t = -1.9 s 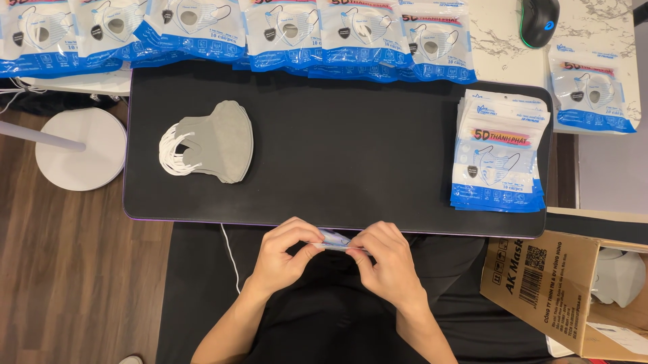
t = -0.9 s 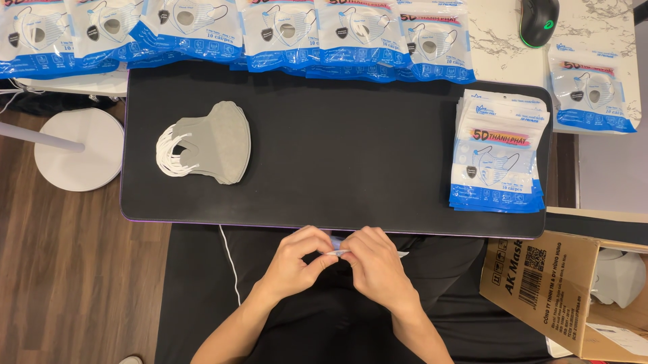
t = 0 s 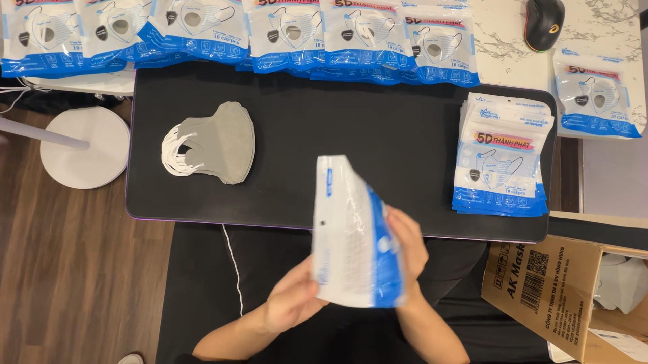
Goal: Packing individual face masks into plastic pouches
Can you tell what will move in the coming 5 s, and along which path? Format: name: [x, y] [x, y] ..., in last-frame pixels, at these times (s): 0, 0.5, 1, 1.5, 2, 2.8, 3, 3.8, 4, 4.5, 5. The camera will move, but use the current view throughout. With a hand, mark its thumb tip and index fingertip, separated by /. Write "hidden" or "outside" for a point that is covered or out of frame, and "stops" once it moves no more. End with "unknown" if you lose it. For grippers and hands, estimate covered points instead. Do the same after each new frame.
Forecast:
blue and white mask pouch: [354, 235] [554, 44] [502, 53] stops
grey face mask: [218, 144] [218, 144] [218, 144] [218, 144] [226, 141] [362, 173] [363, 173] [363, 166] stops
left hand: [316, 286]/[346, 253] [314, 261]/[326, 236] [241, 193]/[244, 182] [228, 127]/[214, 109] [225, 130]/[215, 131] [357, 157]/[358, 146] [355, 154]/[358, 144] [235, 123]/[233, 114] [223, 125]/[229, 115] [225, 125]/[220, 110] [225, 126]/[221, 129]
right hand: [394, 240]/[387, 218] [539, 68]/[543, 59] [524, 111]/[513, 110] [379, 153]/[359, 148] [386, 152]/[361, 146] [377, 169]/[355, 156] [371, 171]/[357, 153] [380, 154]/[355, 136] stops

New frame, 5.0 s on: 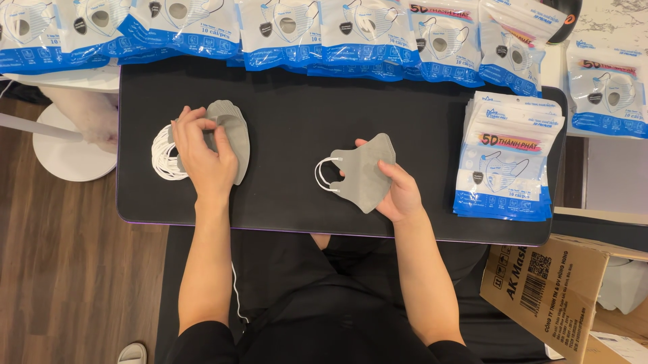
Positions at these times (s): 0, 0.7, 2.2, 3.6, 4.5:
grey face mask: [221, 143] [320, 190] [361, 177] stops
left hand: [218, 127]/[215, 131] [312, 173]/[310, 153] [230, 130]/[231, 123] [217, 132]/[206, 117] [215, 129]/[203, 119]
right hand: [378, 160]/[356, 140] [380, 154]/[357, 138] [362, 173]/[353, 146] stops

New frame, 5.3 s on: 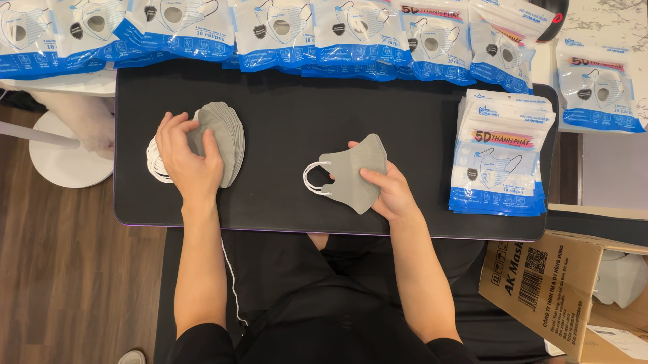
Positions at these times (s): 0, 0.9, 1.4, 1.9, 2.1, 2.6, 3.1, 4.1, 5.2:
grey face mask: [214, 144] [360, 172] [361, 173] [361, 174] [361, 174] [354, 174] [349, 178] [353, 175] hidden
grey face mask: hidden [210, 146] [210, 146] [210, 146] [210, 146] [210, 146] [210, 146] [214, 146] [361, 175]
left hand: [206, 130]/[197, 126] [355, 156]/[357, 143] [363, 158]/[362, 140] [364, 159]/[365, 145] [365, 159]/[368, 147] [288, 137]/[284, 126] [207, 129]/[196, 108] [211, 130]/[202, 123] [355, 156]/[356, 143]
right hand: [358, 172]/[347, 142] [379, 158]/[361, 152] [367, 167]/[356, 153] [363, 171]/[357, 154] [362, 171]/[356, 154] [356, 172]/[349, 148] [356, 172]/[348, 157] [358, 170]/[348, 149] [372, 161]/[354, 153]

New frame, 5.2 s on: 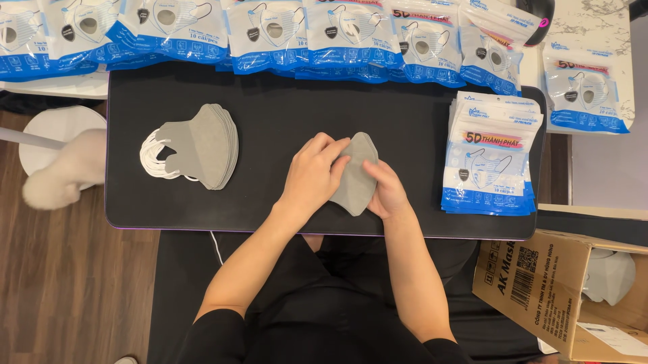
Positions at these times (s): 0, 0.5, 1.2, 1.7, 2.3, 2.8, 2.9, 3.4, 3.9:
grey face mask: [199, 147] [199, 147] [199, 147] [199, 147] [205, 146] [194, 149] [218, 161] [351, 178] [354, 175]
left hand: [346, 156]/[348, 143] [340, 157]/[337, 136] [198, 131]/[190, 117] [201, 131]/[190, 114] [202, 132]/[192, 126] [163, 139]/[165, 145] [183, 143]/[178, 148] [342, 157]/[345, 148] [347, 149]/[349, 143]
right hand: [364, 161]/[347, 153] [348, 172]/[344, 155] [346, 169]/[343, 154] [348, 171]/[344, 155] [347, 173]/[342, 154] [347, 170]/[342, 153] [347, 171]/[342, 154] [358, 171]/[351, 162] [355, 171]/[346, 155]

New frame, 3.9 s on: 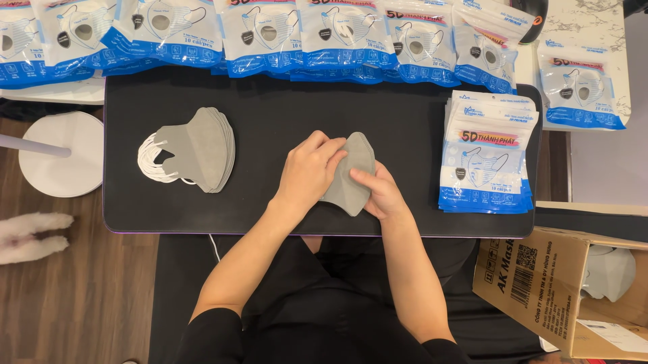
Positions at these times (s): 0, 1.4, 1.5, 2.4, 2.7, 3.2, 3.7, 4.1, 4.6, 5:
grey face mask: [349, 175] [337, 173] [336, 174] [339, 173] [342, 173] [342, 171] hidden hidden hidden hidden
grey face mask: [196, 150] [196, 150] [196, 150] [203, 148] [212, 151] [221, 146] [351, 175] stops
left hand: [343, 149]/[344, 143] [193, 132]/[191, 116] [197, 131]/[190, 114] [194, 129]/[187, 138] [182, 131]/[181, 138] [187, 134]/[186, 130] [346, 155]/[348, 146] [348, 148]/[350, 140] [344, 158]/[367, 127] [339, 162]/[359, 127]
right hand: [352, 171]/[342, 155] [341, 171]/[338, 156] [341, 171]/[338, 156] [342, 171]/[337, 153] [344, 171]/[339, 152] [343, 169]/[340, 154] [365, 160]/[353, 158] [355, 169]/[346, 155] [348, 174]/[345, 161] [349, 173]/[345, 160]

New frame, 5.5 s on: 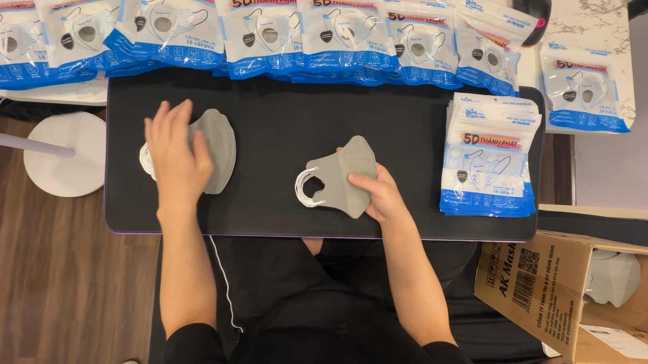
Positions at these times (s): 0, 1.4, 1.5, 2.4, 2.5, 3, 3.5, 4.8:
grey face mask: [209, 151] [222, 147] [253, 158] [351, 179] [350, 179] [349, 180] [342, 179] [340, 180]
left hand: [198, 133]/[190, 104] [208, 135]/[207, 130] [239, 144]/[236, 133] [345, 155]/[344, 147] [345, 155]/[344, 148] [346, 156]/[343, 146] [258, 133]/[252, 121] [204, 130]/[192, 113]

